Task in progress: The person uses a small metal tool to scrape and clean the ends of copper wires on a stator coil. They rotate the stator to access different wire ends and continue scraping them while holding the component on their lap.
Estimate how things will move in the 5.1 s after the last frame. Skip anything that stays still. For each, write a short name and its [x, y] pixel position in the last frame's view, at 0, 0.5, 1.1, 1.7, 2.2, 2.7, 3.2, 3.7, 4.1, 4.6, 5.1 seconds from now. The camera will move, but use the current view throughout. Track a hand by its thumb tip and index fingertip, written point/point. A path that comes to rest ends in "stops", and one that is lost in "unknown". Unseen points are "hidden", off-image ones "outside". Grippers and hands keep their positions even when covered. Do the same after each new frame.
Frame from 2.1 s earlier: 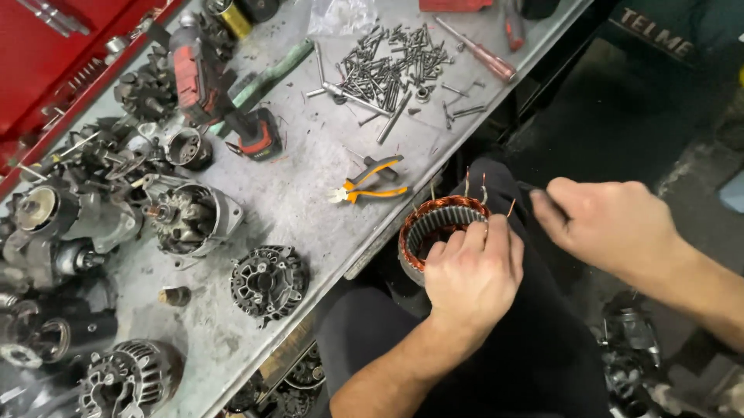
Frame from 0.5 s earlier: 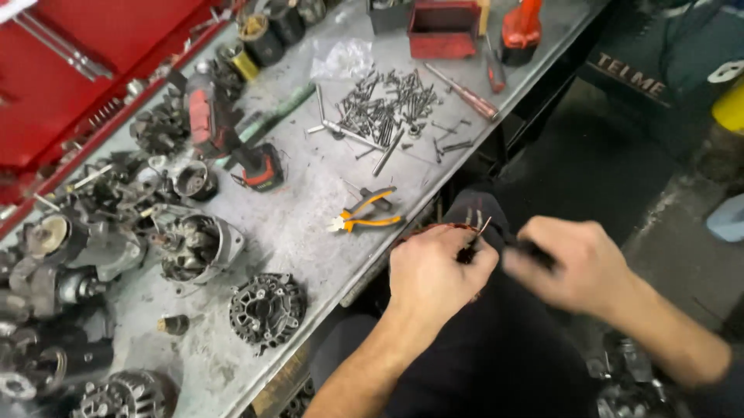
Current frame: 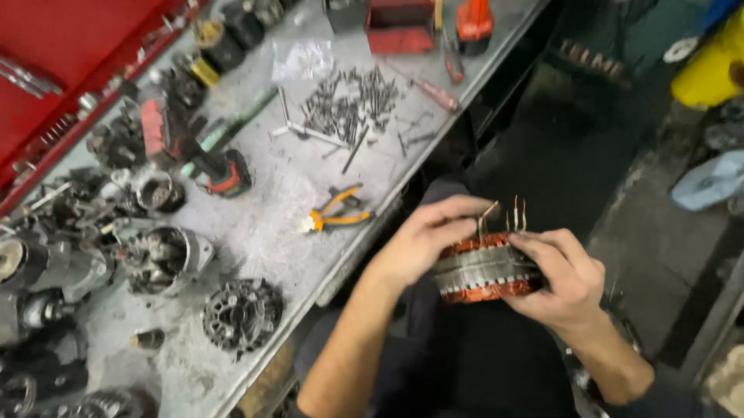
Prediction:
copper-wound stator coil: [486, 268] [472, 287] [432, 291] [440, 286] [446, 288] [440, 279] [446, 287] [465, 301] [474, 304] [458, 283] [459, 274]
small metal scraper blade: [525, 238] [506, 261] [516, 253] [524, 248] [504, 230] [498, 216] [477, 214] [480, 227] [500, 233] [526, 261] [531, 225]
left hand: [472, 228]/[489, 207] [458, 245]/[471, 221] [407, 243]/[410, 227] [448, 244]/[451, 230] [438, 268]/[440, 244] [441, 233]/[443, 221] [448, 230]/[449, 229] [459, 242]/[456, 247] [483, 251]/[474, 260] [505, 270]/[497, 268] [505, 263]/[498, 268]
right hand: [499, 269]/[516, 233] [475, 292]/[499, 259] [467, 275]/[477, 239] [511, 255]/[491, 251] [502, 239]/[493, 251] [495, 242]/[496, 231] [484, 207]/[513, 211] [487, 220]/[515, 224] [502, 232]/[537, 235] [528, 253]/[563, 258] [534, 237]/[566, 247]

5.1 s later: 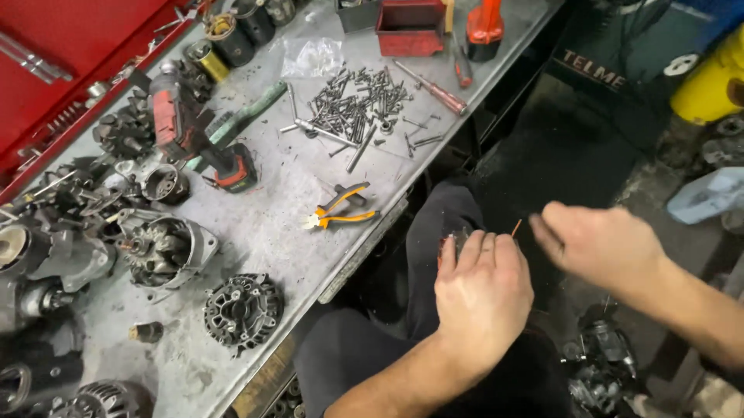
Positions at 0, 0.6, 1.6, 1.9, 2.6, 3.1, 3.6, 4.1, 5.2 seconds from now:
copper-wound stator coil: [465, 262] [468, 311] [465, 280] [459, 279] [464, 282] [466, 287] [477, 347] [481, 323] [465, 300]
small metal scraper blade: [535, 217] [545, 218] [555, 254] [553, 236] [561, 226] [559, 221] [549, 243] hidden [511, 259]
left hand: [512, 251]/[505, 256] [497, 266]/[506, 231] [523, 268]/[520, 254] [520, 265]/[517, 258] [530, 265]/[523, 261] [520, 274]/[512, 266] [498, 322]/[505, 308] [483, 293]/[487, 271] [503, 278]/[497, 260]
right hand: [538, 229]/[570, 239] [556, 228]/[545, 233] [558, 255]/[582, 262] [548, 251]/[580, 265] [558, 247]/[589, 259] [555, 244]/[583, 251] [550, 256]/[555, 255] [512, 260]/[543, 261] [515, 256]/[551, 257]

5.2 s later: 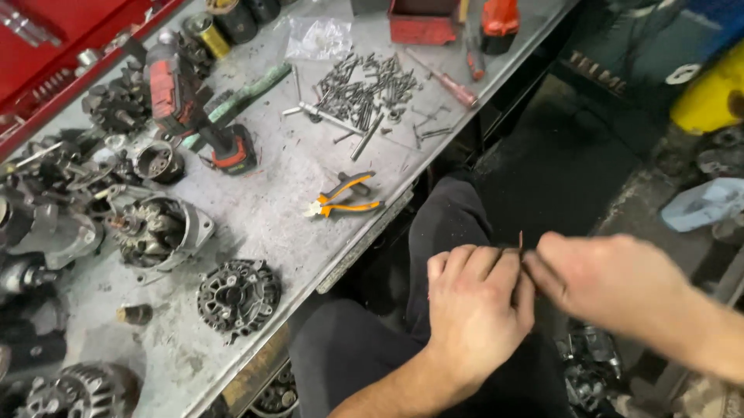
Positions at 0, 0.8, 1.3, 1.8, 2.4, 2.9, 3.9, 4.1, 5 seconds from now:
copper-wound stator coil: [479, 290] [489, 297] [510, 322] [507, 306] [483, 299] [489, 301] [510, 306] [514, 313] [502, 309]
small metal scraper blade: [525, 252] [546, 240] [558, 233] [537, 209] [554, 267] [561, 269] [553, 242] [546, 243] [517, 244]
left hand: [520, 270]/[514, 252] [531, 283]/[523, 264] [516, 281]/[523, 263] [520, 266]/[521, 252] [538, 271]/[529, 272] [543, 275]/[531, 280] [533, 275]/[519, 284] [525, 276]/[515, 280] [498, 276]/[494, 266]
right hand: [529, 249]/[567, 252] [552, 255]/[586, 256] [563, 247]/[589, 250] [534, 237]/[565, 238] [552, 267]/[586, 270] [554, 271]/[588, 273] [545, 261]/[574, 262] [535, 255]/[559, 252] [527, 257]/[548, 257]

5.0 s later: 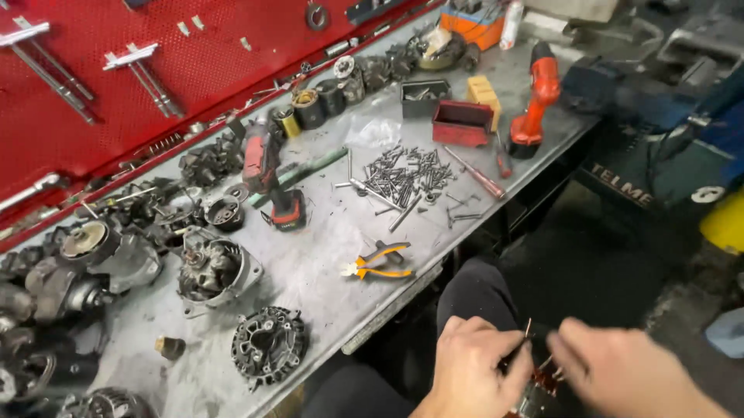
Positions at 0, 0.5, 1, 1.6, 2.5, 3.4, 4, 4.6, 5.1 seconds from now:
copper-wound stator coil: [529, 392] [526, 366] [525, 360] [512, 328] [475, 322] [489, 321] [501, 334] [485, 331] [489, 334]
small metal scraper blade: [544, 333] [534, 309] [535, 305] [556, 312] [595, 326] [588, 298] [529, 295] [517, 291] [508, 288]
left hand: [525, 358]/[521, 347] [514, 345]/[512, 335] [509, 326]/[505, 317] [510, 296]/[512, 281] [545, 318]/[534, 322] [561, 328]/[549, 322] [507, 298]/[508, 289] [488, 294]/[487, 286] [488, 294]/[488, 286]
right hand: [554, 347]/[576, 350] [541, 334]/[557, 332] [547, 323]/[568, 325] [501, 365]/[526, 305] [588, 336]/[593, 323] [586, 317]/[620, 336] [531, 289]/[563, 303] [526, 265]/[563, 281] [508, 281]/[550, 290]

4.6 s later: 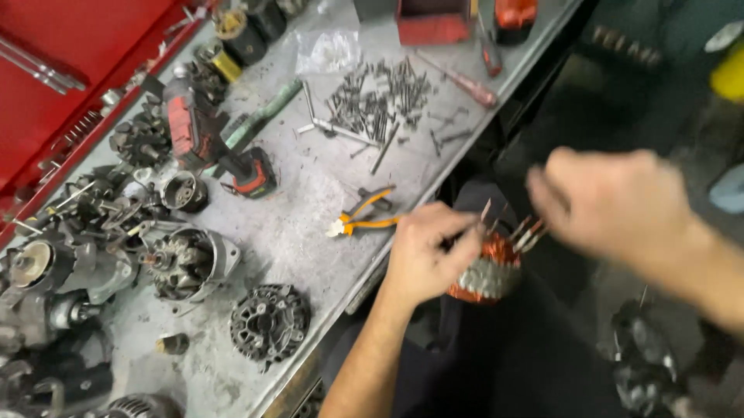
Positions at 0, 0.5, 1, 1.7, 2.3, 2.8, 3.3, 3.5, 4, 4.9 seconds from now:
copper-wound stator coil: [484, 269] [489, 270] [480, 260] [488, 289] [490, 285] [508, 294] [523, 320] [526, 324] [539, 324] [544, 323]
small metal scraper blade: [518, 214] [507, 213] [565, 169] [561, 294] [516, 222] [528, 229] [540, 246] [545, 253] [567, 247] [566, 251]
left hand: [483, 227]/[482, 217] [483, 226]/[482, 215] [473, 215]/[470, 211] [477, 228]/[481, 225] [471, 222]/[474, 220] [503, 235]/[502, 226] [524, 256]/[517, 254] [533, 260]/[527, 254] [556, 263]/[549, 251] [553, 263]/[546, 258]
right hand: [527, 182]/[572, 194] [506, 206]/[557, 208] [572, 183]/[565, 193] [559, 310]/[552, 304] [500, 253]/[508, 236] [539, 228]/[568, 226] [560, 243]/[599, 252] [555, 246]/[599, 257] [570, 247]/[616, 260] [571, 252]/[609, 261]

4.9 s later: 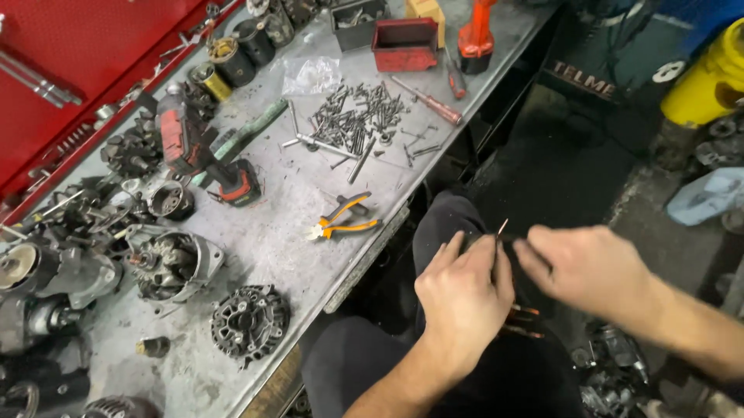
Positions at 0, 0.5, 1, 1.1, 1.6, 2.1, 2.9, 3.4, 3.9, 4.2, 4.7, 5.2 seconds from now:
copper-wound stator coil: [493, 300] [496, 302] [493, 296] [491, 295] [493, 298] [495, 303] [471, 317] [478, 311] [493, 306] [489, 304] [501, 303] [492, 308]
small metal scraper blade: [515, 239] [512, 242] [506, 227] [507, 224] [504, 228] [514, 243] [506, 257] [511, 244] [512, 216] [512, 200] [509, 221] [507, 243]
left hand: [498, 245]/[492, 241] [499, 244]/[491, 248] [494, 246]/[486, 240] [494, 248]/[486, 242] [499, 249]/[494, 235] [500, 256]/[494, 241] [498, 265]/[507, 238] [494, 255]/[497, 248] stops
right hand: [518, 240]/[551, 246] [519, 235]/[550, 242] [506, 232]/[539, 243] [503, 237]/[537, 246] [511, 231]/[540, 241] [522, 239]/[552, 248] [492, 264]/[475, 254] [518, 244]/[540, 245] [525, 237]/[561, 232] [513, 225]/[548, 225] [523, 240]/[553, 229] [506, 253]/[537, 243]

